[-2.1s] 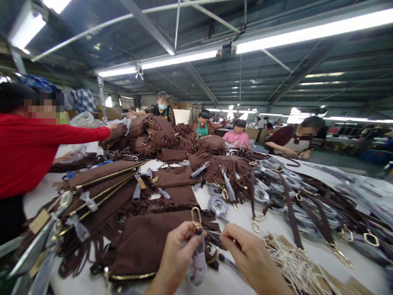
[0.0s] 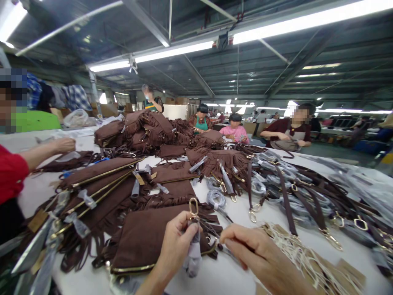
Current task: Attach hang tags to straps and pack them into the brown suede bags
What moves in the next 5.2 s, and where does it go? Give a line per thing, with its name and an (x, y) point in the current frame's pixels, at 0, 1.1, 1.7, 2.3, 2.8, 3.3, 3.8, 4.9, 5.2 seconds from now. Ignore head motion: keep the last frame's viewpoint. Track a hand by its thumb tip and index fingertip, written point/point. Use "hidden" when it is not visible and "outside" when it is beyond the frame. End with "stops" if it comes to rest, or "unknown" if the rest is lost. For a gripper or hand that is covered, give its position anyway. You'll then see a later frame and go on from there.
plastic-wrapped brown strap with gold clasps: (194, 246) (200, 252) (203, 252) (206, 243) (221, 268) (199, 287) (216, 272) (191, 288) (167, 280)
brown suede fringed bag with gold zipper: (150, 238) (150, 238) (150, 238) (150, 238) (150, 238) (150, 238) (168, 240) (171, 242) (173, 240)
left hand: (198, 226)/(199, 229) (202, 231)/(206, 235) (207, 231)/(209, 235) (212, 247)/(218, 228) (213, 254)/(228, 260) (198, 248)/(211, 233) (154, 237)/(158, 243) (136, 234)/(146, 227) (139, 232)/(147, 221)
right hand: (222, 238)/(223, 253) (254, 277)/outside outside/(344, 284) (217, 244)/(221, 267) (231, 243)/(222, 253) (215, 278)/outside (207, 289)/outside (180, 279)/(184, 289) (153, 257)/(157, 262)

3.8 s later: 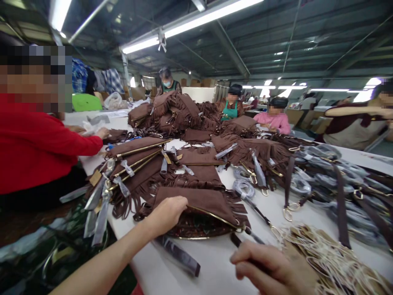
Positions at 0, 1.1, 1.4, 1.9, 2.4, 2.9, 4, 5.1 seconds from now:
plastic-wrapped brown strap with gold clasps: (247, 252) (216, 257) (193, 244) (184, 227) (183, 227) (183, 228) (180, 233) (199, 242)
left hand: (181, 207)/(184, 213) (165, 201)/(174, 198) (168, 201)/(174, 193) (167, 200)/(171, 194) (168, 200)/(171, 194) (170, 210)/(175, 203) (172, 207)/(173, 213) (191, 217)/(192, 227)
right hand: (237, 264)/(237, 275) (206, 247)/(209, 256) (181, 223)/(184, 228) (178, 207)/(181, 214) (170, 205)/(173, 213) (171, 207)/(177, 214) (178, 213)/(177, 220) (200, 184)/(193, 191)

